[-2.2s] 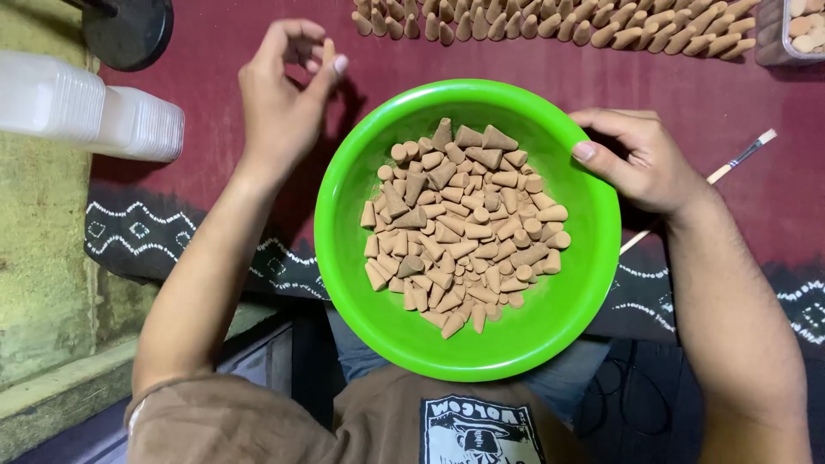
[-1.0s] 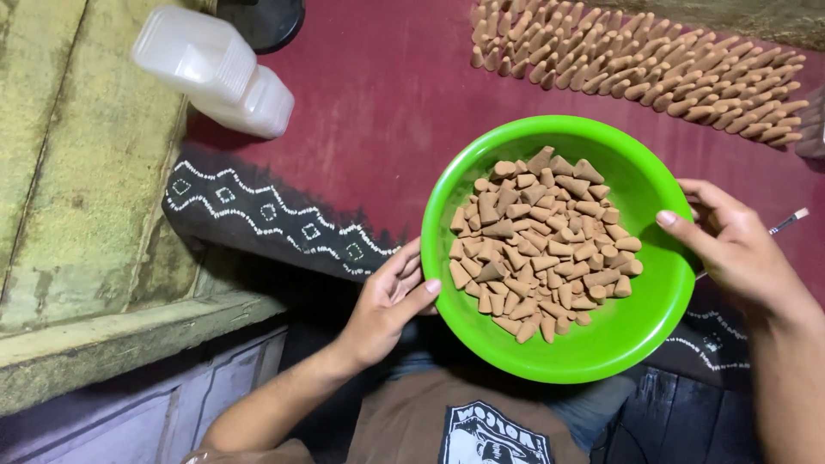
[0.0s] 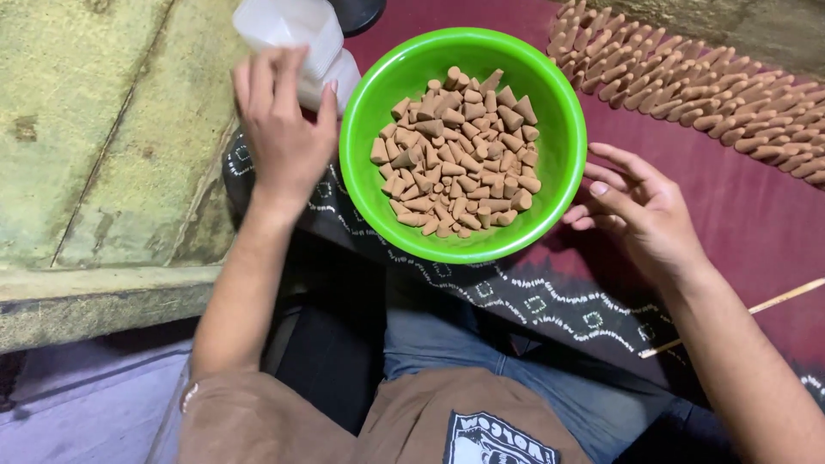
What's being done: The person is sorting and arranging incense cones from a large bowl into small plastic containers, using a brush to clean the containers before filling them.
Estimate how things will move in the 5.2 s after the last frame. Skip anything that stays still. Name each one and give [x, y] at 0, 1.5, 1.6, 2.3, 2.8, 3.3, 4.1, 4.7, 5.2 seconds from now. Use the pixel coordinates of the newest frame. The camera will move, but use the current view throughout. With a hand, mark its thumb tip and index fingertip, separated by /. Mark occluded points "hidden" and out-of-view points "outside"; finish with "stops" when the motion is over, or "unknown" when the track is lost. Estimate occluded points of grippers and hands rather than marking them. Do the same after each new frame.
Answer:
stack of plastic containers: [287, 32] [616, 251] [619, 253] [677, 273] [661, 278] stops
single clear plastic container: hidden hidden hidden [721, 277] [762, 263] [691, 198] [733, 134] [673, 136] [682, 141]
long wooden-handled brush: [745, 313] [745, 313] [745, 313] [745, 313] [761, 318] outside outside outside [813, 234]
left hand: [332, 79]/[305, 49] [628, 295]/[631, 289] [632, 297]/[635, 291] [696, 335]/[733, 244] [724, 319]/[759, 220] [679, 243]/[674, 141] [718, 122]/[753, 100] [654, 91]/[702, 91] [663, 106]/[691, 109]
right hand: [595, 189]/[590, 148] [660, 278]/[676, 250] [668, 276]/[685, 246] [770, 302]/[781, 266] [772, 342]/[743, 311] outside [816, 215]/[820, 214] [796, 209]/[778, 204] [778, 215]/[767, 210]

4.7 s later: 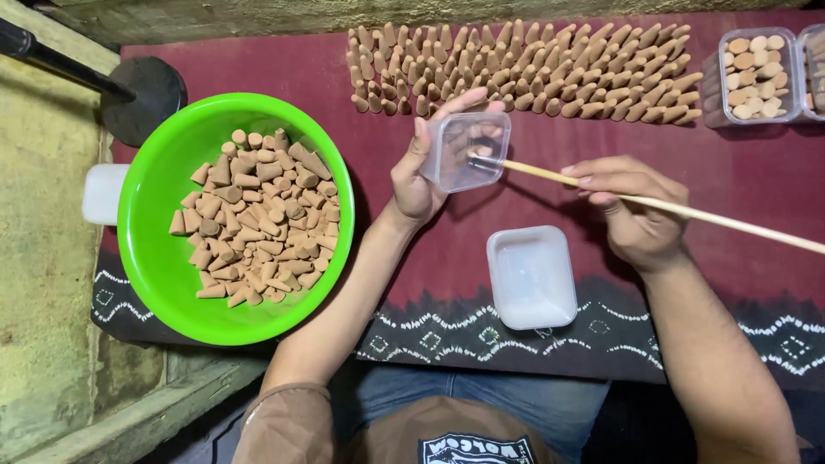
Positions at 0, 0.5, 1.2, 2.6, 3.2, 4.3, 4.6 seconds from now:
single clear plastic container: [467, 151] [468, 160] [469, 159] [474, 163] [476, 163] stops
long wooden-handled brush: [651, 202] [624, 208] [629, 208] [617, 225] [616, 228] [594, 219] [601, 219]
left hand: [420, 122]/[480, 95] [430, 136]/[466, 124] [426, 131]/[486, 116] [424, 126]/[485, 113] [423, 120]/[489, 112] [422, 115]/[499, 125] [426, 119]/[504, 125]
right hand: [594, 192]/[582, 188] [584, 201]/[576, 196] [586, 193]/[578, 194] [570, 210]/[569, 213] [566, 216]/[563, 216] [554, 222]/[543, 204] [560, 226]/[545, 205]

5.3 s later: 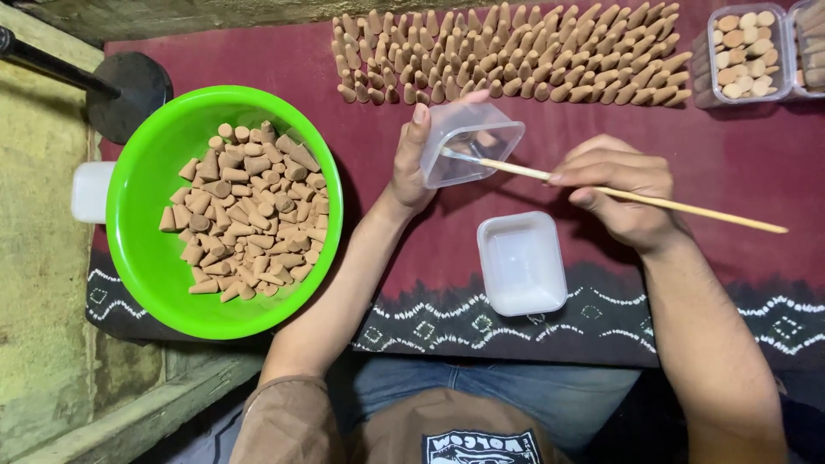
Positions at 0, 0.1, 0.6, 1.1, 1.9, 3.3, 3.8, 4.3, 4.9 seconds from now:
single clear plastic container: [469, 144] [468, 143] [465, 142] [468, 147] [426, 152] [146, 186] [110, 164] [106, 165] [101, 170]
long wooden-handled brush: [614, 192] [621, 186] [618, 193] [629, 194] [640, 185] [282, 252] [256, 173] [279, 159] [276, 161]
left hand: [422, 112]/[482, 95] [420, 107]/[481, 92] [421, 105]/[474, 86] [427, 118]/[481, 99] [335, 129]/[436, 99] [88, 145]/[159, 176] [54, 137]/[139, 131] [60, 150]/[134, 116] [32, 158]/[119, 125]
right hand: [566, 195]/[557, 184] [579, 188]/[569, 175] [571, 192]/[556, 181] [574, 187]/[566, 182] [627, 194]/[612, 179] [185, 219]/[227, 235] [153, 168]/[215, 176] [151, 146]/[195, 165] [157, 166]/[193, 176]

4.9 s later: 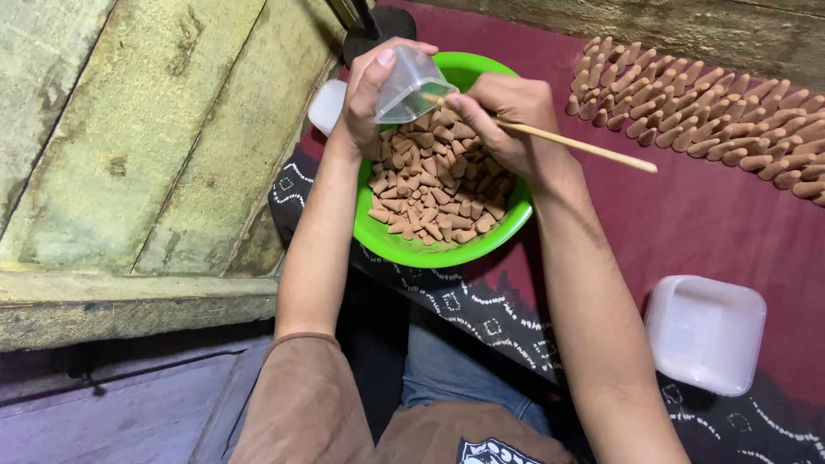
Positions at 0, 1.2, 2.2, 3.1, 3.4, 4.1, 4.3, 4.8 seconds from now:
single clear plastic container: [411, 85] [405, 85] [405, 85] [399, 74] [400, 82] [407, 94] [404, 92] [402, 86]
long wooden-handled brush: [538, 133] [556, 120] [557, 122] [535, 135] [519, 144] [547, 134] [561, 130] [555, 130]
left hand: [390, 56]/[435, 56] [381, 60]/[424, 54] [377, 59]/[425, 54] [354, 35]/[413, 58] [369, 42]/[391, 64] [379, 43]/[441, 74] [372, 42]/[437, 68] [366, 47]/[428, 59]
right hand: [447, 99]/[459, 118] [479, 77]/[472, 101] [481, 79]/[471, 103] [477, 88]/[474, 108] [441, 95]/[452, 116] [463, 93]/[465, 128] [470, 91]/[472, 125] [466, 85]/[460, 106]

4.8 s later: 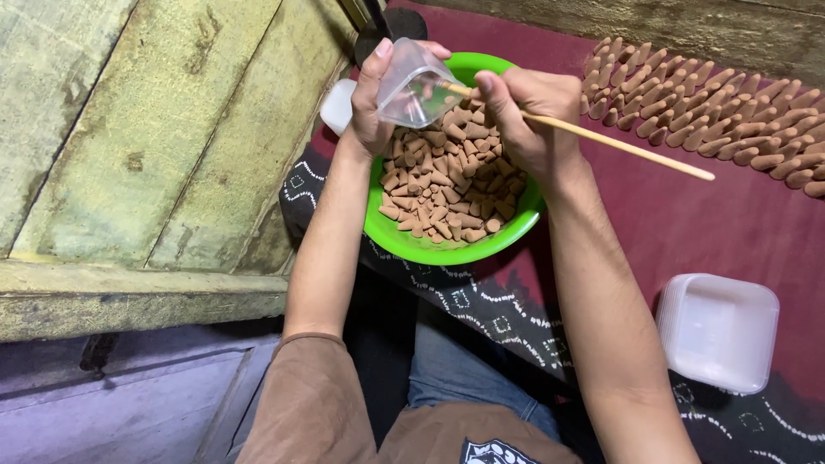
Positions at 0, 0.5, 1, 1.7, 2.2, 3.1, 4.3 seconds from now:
single clear plastic container: [418, 84] [421, 87] [418, 85] [415, 70] [422, 70] [421, 82] [415, 65]
long wooden-handled brush: [569, 128] [575, 115] [576, 121] [574, 102] [575, 115] [580, 114] [569, 121]
left hand: [384, 45]/[443, 58] [386, 56]/[447, 55] [380, 53]/[444, 57] [354, 38]/[432, 27] [359, 45]/[431, 14] [369, 50]/[439, 30] [361, 33]/[425, 30]
right hand: [481, 82]/[474, 104] [476, 82]/[472, 119] [469, 87]/[472, 125] [477, 59]/[455, 89] [483, 59]/[467, 92] [468, 82]/[453, 113] [489, 49]/[491, 94]

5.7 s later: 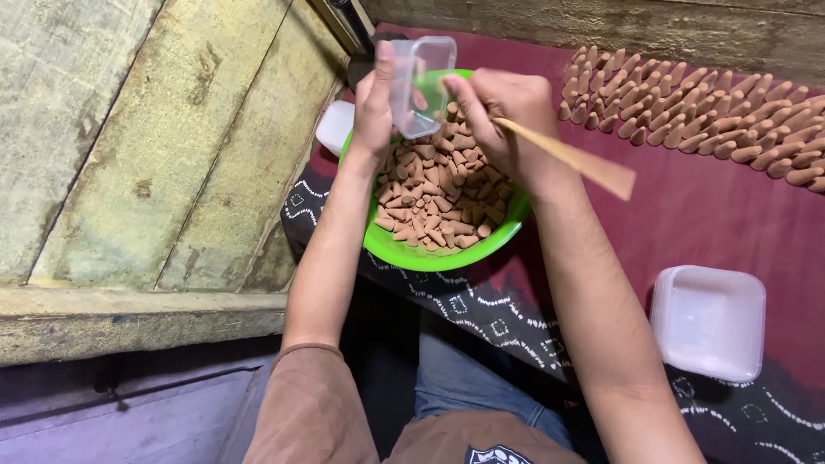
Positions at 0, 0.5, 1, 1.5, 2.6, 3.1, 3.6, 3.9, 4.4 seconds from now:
single clear plastic container: [420, 86] [422, 91] [410, 88] [416, 94] [411, 99] [407, 100] [404, 101] [403, 104] [410, 88]
long wooden-handled brush: [531, 138] [545, 129] [554, 123] [547, 124] [543, 129] [545, 137] [544, 131] [555, 93] [571, 78]
left hand: [385, 56]/[427, 73] [382, 59]/[435, 65] [369, 55]/[435, 73] [372, 56]/[427, 105] [369, 58]/[428, 99] [362, 60]/[423, 87] [359, 62]/[429, 97] [358, 63]/[428, 97] [360, 76]/[429, 63]
right hand: [451, 83]/[462, 117] [470, 67]/[478, 108] [465, 76]/[459, 109] [441, 103]/[455, 140] [452, 88]/[459, 106] [445, 107]/[452, 116] [433, 144]/[435, 135] [447, 105]/[434, 97] [476, 80]/[479, 79]

